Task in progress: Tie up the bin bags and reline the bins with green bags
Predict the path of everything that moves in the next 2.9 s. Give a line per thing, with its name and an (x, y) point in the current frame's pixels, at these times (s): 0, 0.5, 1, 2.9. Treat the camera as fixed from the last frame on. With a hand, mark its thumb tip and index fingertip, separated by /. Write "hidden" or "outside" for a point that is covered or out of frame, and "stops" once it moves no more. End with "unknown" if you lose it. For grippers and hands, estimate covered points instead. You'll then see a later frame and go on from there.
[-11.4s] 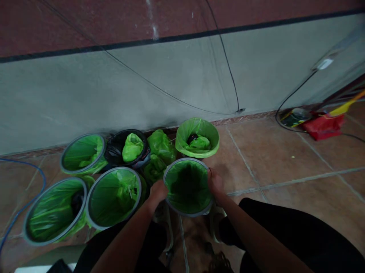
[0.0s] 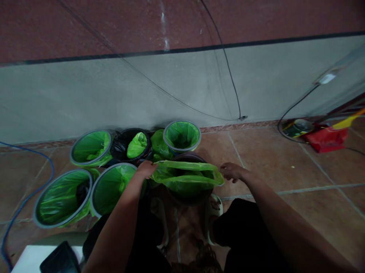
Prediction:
left hand: (157, 166)/(156, 172) (165, 164)/(164, 161) (164, 154)/(166, 154) (177, 152)/(180, 157)
right hand: (218, 173)/(220, 174) (214, 180)/(216, 181) (215, 167)/(212, 156) (203, 181)/(214, 184)

